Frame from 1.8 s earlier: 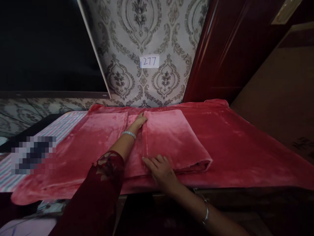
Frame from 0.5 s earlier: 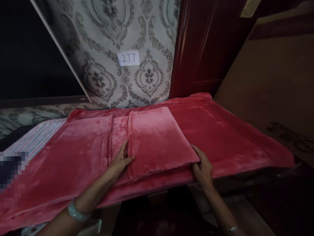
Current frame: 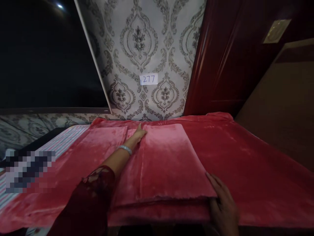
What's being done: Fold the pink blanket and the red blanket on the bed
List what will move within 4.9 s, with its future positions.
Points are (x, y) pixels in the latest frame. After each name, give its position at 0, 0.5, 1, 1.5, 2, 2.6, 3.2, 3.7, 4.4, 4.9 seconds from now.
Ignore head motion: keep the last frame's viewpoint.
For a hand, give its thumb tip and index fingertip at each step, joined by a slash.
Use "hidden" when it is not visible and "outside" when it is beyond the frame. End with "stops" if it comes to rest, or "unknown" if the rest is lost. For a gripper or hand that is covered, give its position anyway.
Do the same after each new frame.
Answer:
right hand: (214, 196)/(207, 174) (214, 199)/(206, 173) (219, 193)/(209, 174) (172, 153)/(172, 141) (171, 130)/(171, 126) (168, 133)/(170, 129) (169, 134)/(171, 130) (153, 137)/(154, 129) (152, 134)/(149, 130) (146, 130)/(145, 130)

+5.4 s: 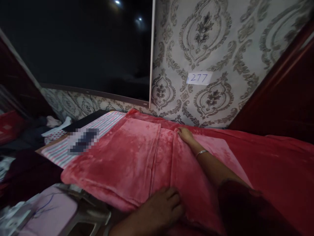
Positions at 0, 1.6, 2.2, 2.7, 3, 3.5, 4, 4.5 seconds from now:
pink fleece blanket: (166, 167) hidden (197, 177) (198, 170) (201, 172) (208, 174) (220, 179) (214, 178)

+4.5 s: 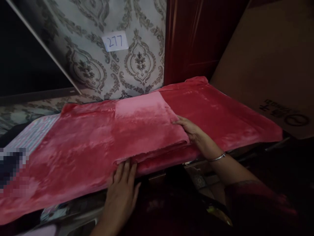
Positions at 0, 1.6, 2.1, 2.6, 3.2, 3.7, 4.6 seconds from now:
pink fleece blanket: (146, 128) (151, 126) (152, 126) (130, 108) (125, 82) (143, 128) (144, 130)
left hand: (136, 179)/(137, 161) (158, 98)/(155, 97) (158, 91)/(156, 92) (111, 28)/(108, 26) (44, 42)/(42, 43) (99, 161)/(104, 156) (140, 133)/(136, 119)
right hand: (171, 124)/(166, 116) (177, 140)/(177, 127) (177, 141)/(182, 127) (177, 123)/(175, 113) (184, 58)/(179, 26) (184, 143)/(175, 139) (151, 127)/(149, 115)

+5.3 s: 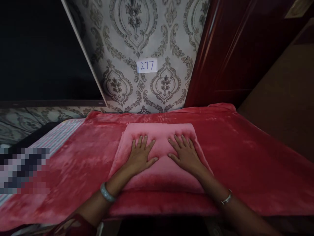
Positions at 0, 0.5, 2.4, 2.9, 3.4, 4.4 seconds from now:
left hand: (157, 158)/(154, 141) (150, 125)/(147, 120) unknown
right hand: (168, 154)/(168, 139) (169, 122)/(170, 120) (188, 126)/(185, 123) (191, 126)/(188, 123) (183, 125)/(186, 118) (165, 159)/(166, 144)

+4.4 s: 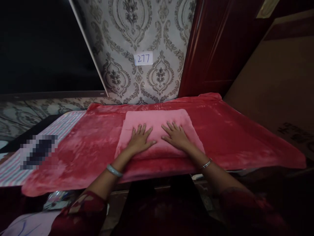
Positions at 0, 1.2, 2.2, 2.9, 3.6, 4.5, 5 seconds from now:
pink fleece blanket: (158, 133) (158, 134) (153, 140) (154, 139) (159, 133) stops
left hand: (155, 142)/(151, 129) (134, 158)/(131, 145) (140, 120)/(136, 116) (139, 121)/(135, 116) (155, 129)/(152, 119) (157, 139)/(155, 130) (159, 160)/(160, 144)
right hand: (162, 137)/(162, 127) (180, 150)/(178, 140) (169, 119)/(172, 113) (170, 120)/(172, 115) (162, 127)/(161, 119) (166, 138)/(164, 129) (171, 149)/(169, 139)

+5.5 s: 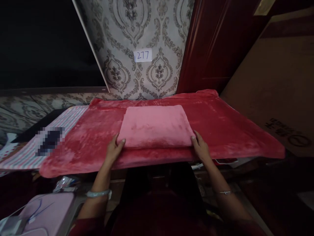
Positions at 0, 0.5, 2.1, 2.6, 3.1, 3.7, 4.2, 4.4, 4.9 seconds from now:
pink fleece blanket: (156, 127) (155, 126) (149, 137) (151, 139) (151, 137) (149, 136) (149, 136) (149, 135) (149, 133)
right hand: (193, 136)/(193, 130) (189, 134)/(195, 127) (171, 105)/(168, 111) (170, 112)/(172, 114) unknown

